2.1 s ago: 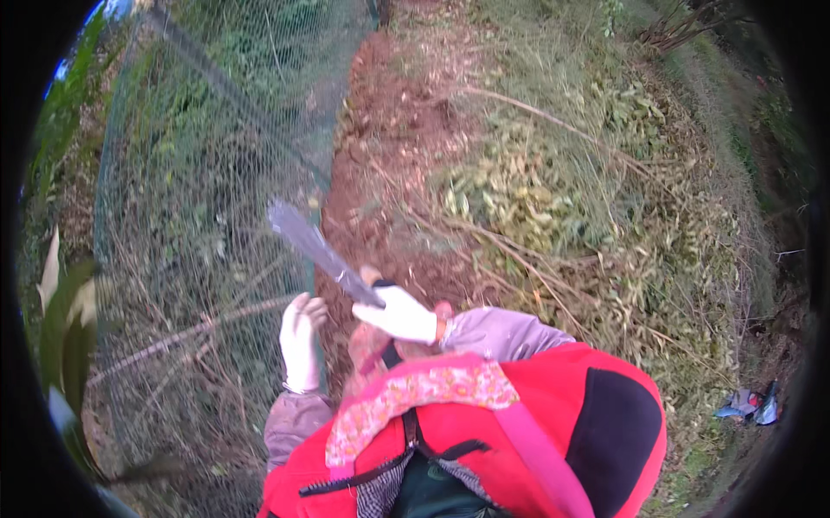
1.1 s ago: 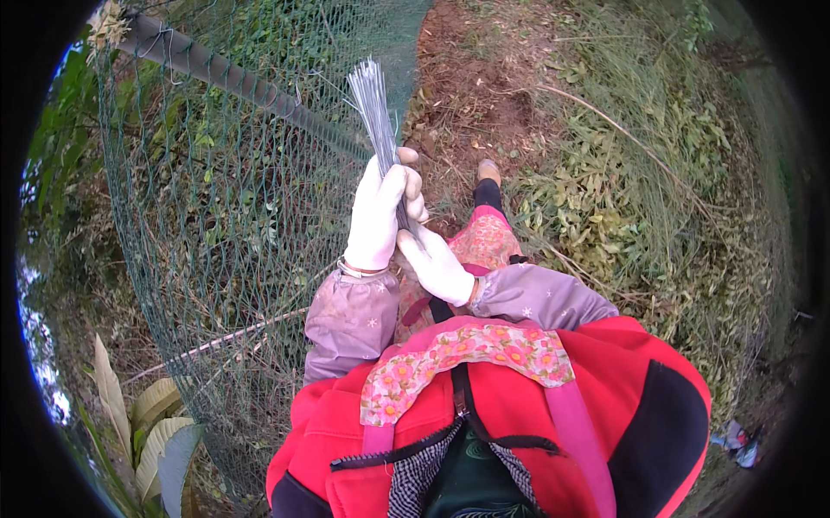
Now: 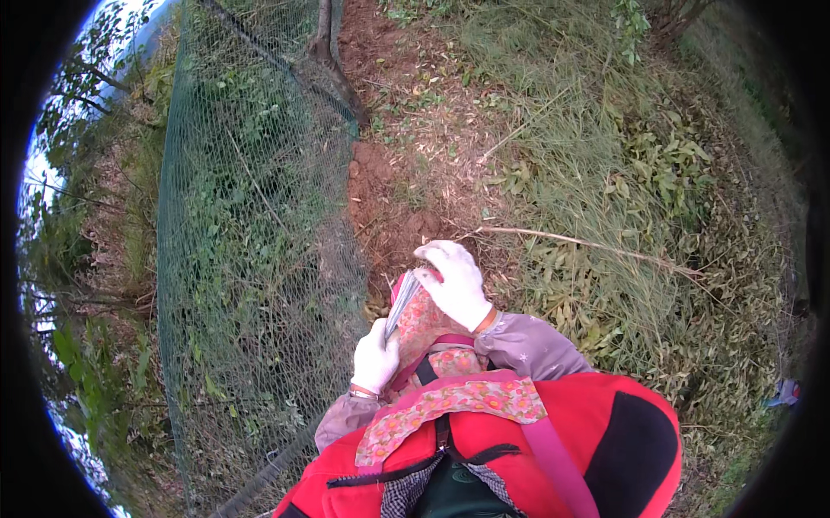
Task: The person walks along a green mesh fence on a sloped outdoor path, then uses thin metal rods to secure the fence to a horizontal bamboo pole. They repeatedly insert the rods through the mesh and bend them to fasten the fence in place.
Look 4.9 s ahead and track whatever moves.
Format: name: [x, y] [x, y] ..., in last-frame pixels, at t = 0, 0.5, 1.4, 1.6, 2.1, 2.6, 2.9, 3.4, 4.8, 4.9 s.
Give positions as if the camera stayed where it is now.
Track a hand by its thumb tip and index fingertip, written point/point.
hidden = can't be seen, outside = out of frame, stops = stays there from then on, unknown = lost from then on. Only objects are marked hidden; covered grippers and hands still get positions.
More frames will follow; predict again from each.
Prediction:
bundle of thin metal rods: [389, 329] [395, 172] [355, 100] [362, 90] [411, 30] [407, 19] outside outside outside outside
left hand: [396, 331]/[391, 327] [399, 186]/[395, 183] [363, 115]/[360, 120] [370, 105]/[366, 109] [417, 42]/[412, 44] [416, 16]/[413, 20] outside outside outside outside
right hand: [419, 272]/[422, 254] [432, 135]/[436, 135] [371, 65]/[380, 64] [368, 57]/[372, 56] outside/[438, 0] outside outside outside outside outside

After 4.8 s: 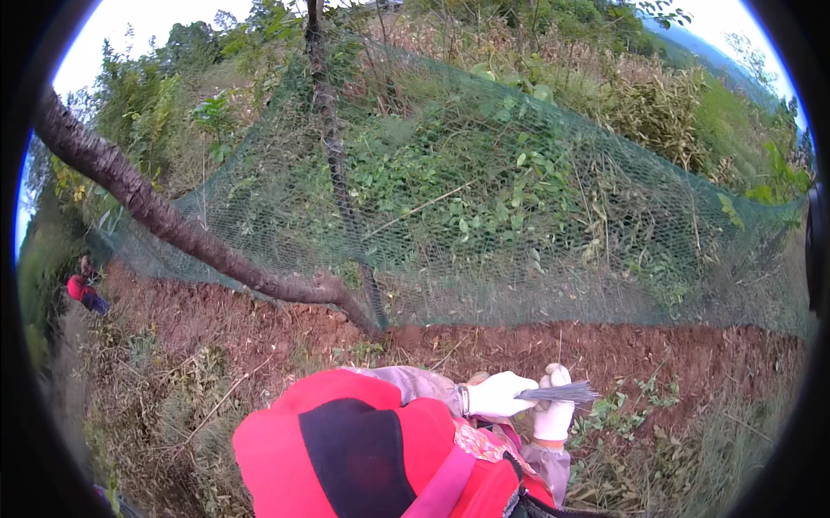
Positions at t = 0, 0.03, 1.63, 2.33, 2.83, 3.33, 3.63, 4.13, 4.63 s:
bundle of thin metal rods: [521, 395] [524, 391] [562, 313] [444, 220] [428, 221] [447, 245] [455, 274] [408, 230] [313, 120]
single thin metal rod: [560, 355] [561, 350] [555, 258] [526, 243] [485, 237] [488, 255] [497, 279] [500, 240] [389, 85]
left hand: [534, 405]/[531, 399] [537, 401]/[534, 396] [577, 310]/[569, 310] [462, 217]/[463, 225] [443, 209]/[449, 211] [463, 236]/[467, 239] [464, 260]/[468, 263] [416, 212]/[420, 211] [312, 93]/[321, 92]
right hand: [558, 370]/[554, 370] [561, 366]/[556, 366] [564, 267]/[559, 271] [537, 251]/[532, 257] [493, 249]/[488, 255] [497, 266]/[491, 269] [510, 288]/[501, 291] [515, 247]/[505, 252] [405, 98]/[399, 104]

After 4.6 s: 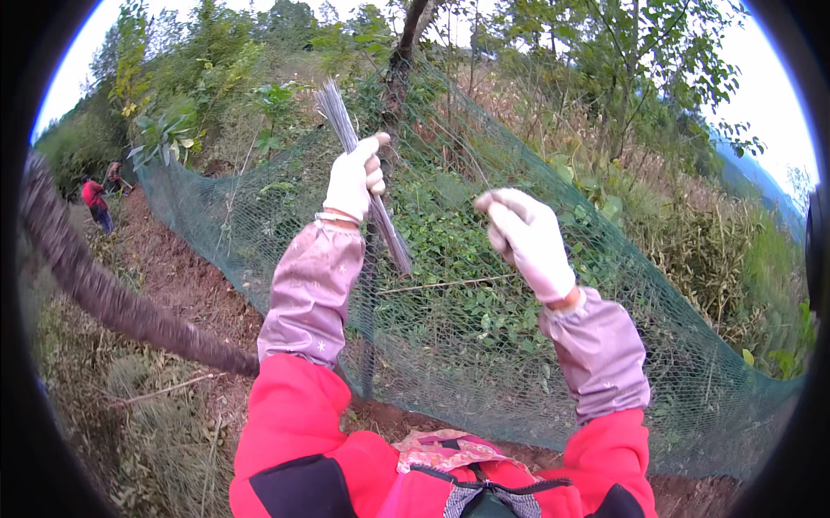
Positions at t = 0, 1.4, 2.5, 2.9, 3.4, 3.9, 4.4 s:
bundle of thin metal rods: [363, 175] [348, 119] [608, 383] [661, 430] [695, 466] [725, 440] [735, 437]
single thin metal rod: [480, 179] hidden hidden [642, 458] hidden hidden hidden
left hand: [373, 140]/[386, 141] [358, 98]/[365, 88] [625, 381]/[620, 389] [675, 427]/[669, 435] [704, 468]/[698, 476] [733, 441]/[729, 447] [742, 438]/[738, 443]
right hand: [496, 209]/[482, 211] [479, 281]/[472, 277] [604, 429]/[598, 422] [638, 468]/[635, 461] [667, 496]/[666, 493] [709, 469]/[706, 467] [723, 462]/[721, 460]

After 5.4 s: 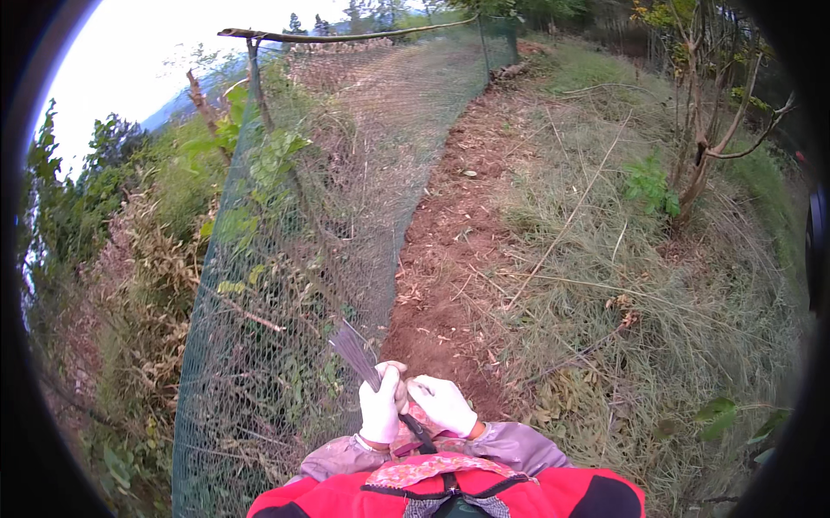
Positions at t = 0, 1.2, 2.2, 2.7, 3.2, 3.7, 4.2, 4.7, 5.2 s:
bundle of thin metal rods: [381, 388] [348, 233] [393, 170] [348, 114] [318, 58] [315, 62] [306, 62] stops
single thin metal rod: hidden hidden hidden [402, 152] [405, 133] [415, 127] [412, 131] [418, 138] [423, 144]
left hand: [392, 368]/[401, 370] [354, 218]/[361, 223] [397, 160]/[403, 164] [359, 111]/[361, 112] [323, 57]/[321, 56] [321, 63]/[318, 63] [310, 53]/[306, 46] [311, 52]/[310, 49] [309, 51]/[310, 52]
right hand: [411, 386]/[411, 390] [369, 235]/[369, 246] [406, 174]/[404, 183] [403, 153]/[405, 163] [400, 138]/[403, 146] [418, 129]/[420, 139] [413, 132]/[415, 143] [418, 139]/[420, 149] [422, 146]/[425, 156]

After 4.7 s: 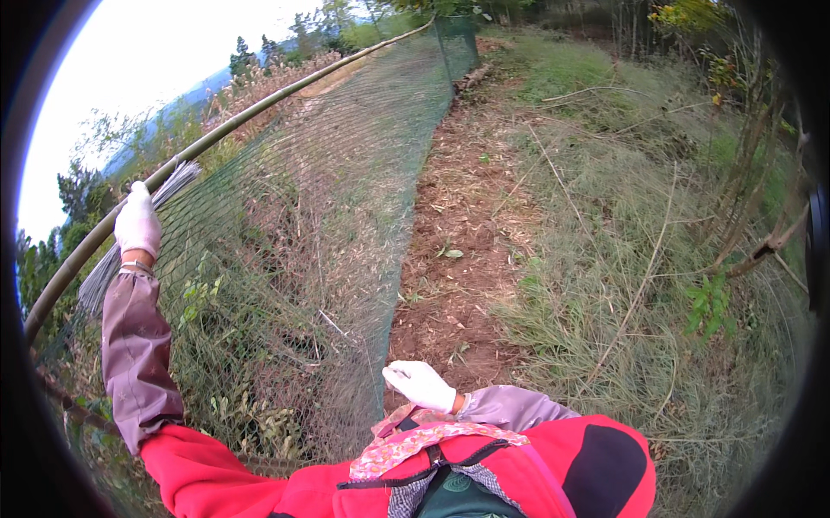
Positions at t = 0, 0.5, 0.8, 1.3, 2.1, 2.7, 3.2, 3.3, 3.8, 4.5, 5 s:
bundle of thin metal rods: [137, 223] [132, 212] [129, 209] [128, 206] [146, 296] [125, 257] [125, 257] [125, 258] [124, 259] [121, 262] [103, 218]
single thin metal rod: [384, 360] [395, 369] [400, 373] [399, 371] [297, 261] [192, 257] [171, 250] [177, 250] [194, 250] [198, 253] [179, 260]
green mesh fence netting: [285, 265] [285, 265] [285, 265] [285, 265] [285, 265] [285, 265] [285, 265] [285, 265] [285, 265] [285, 265] [245, 349]
left hand: [139, 203]/[137, 193] [139, 198]/[142, 194] [141, 195]/[144, 186] [144, 190]/[143, 189] [159, 279]/[161, 279] [141, 250]/[138, 251] [142, 252]/[139, 253] [144, 252]/[140, 253] [141, 248]/[139, 250] [140, 253]/[137, 255] [121, 220]/[116, 227]
right hand: [385, 372]/[391, 383] [395, 384]/[402, 391] [401, 388]/[406, 395] [404, 384]/[411, 397] [338, 301]/[327, 299] [232, 269]/[225, 273] [205, 259]/[203, 265] [198, 256]/[195, 262] [233, 261]/[227, 268] [235, 264]/[229, 268] [189, 257]/[185, 264]

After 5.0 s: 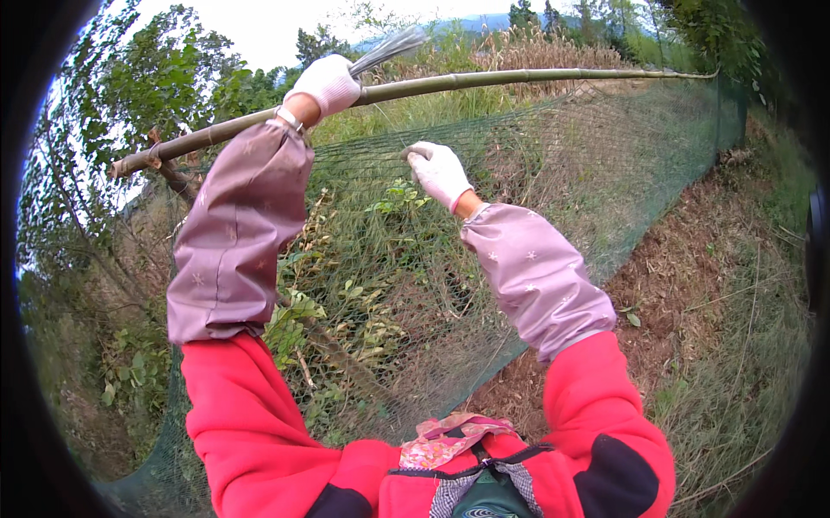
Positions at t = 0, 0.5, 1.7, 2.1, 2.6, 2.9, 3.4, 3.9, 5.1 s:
bundle of thin metal rods: [337, 75] [357, 77] [358, 82] [364, 111] [370, 115] [376, 117] [381, 52] [357, 75] [342, 85]
single thin metal rod: [399, 153] [386, 142] hidden [366, 85] [366, 89] [370, 89] [377, 89] hidden hidden
green mesh fence netting: [409, 265] [407, 249] [438, 225] [446, 232] [445, 233] [442, 230] [419, 222] [430, 211] [439, 233]
left hand: [357, 86]/[348, 90] [373, 95]/[369, 91] [366, 78]/[373, 73] [369, 107]/[380, 101] [376, 109]/[387, 102] [383, 108]/[413, 79] [392, 67]/[389, 63] [388, 78]/[370, 65] [346, 82]/[341, 81]
right hand: [412, 156]/[404, 160] [399, 143]/[388, 146] [380, 84]/[382, 88] [372, 84]/[370, 87] [365, 86]/[360, 88] [369, 83]/[363, 85] [384, 81]/[378, 77] [369, 73]/[357, 72] [370, 79]/[381, 65]

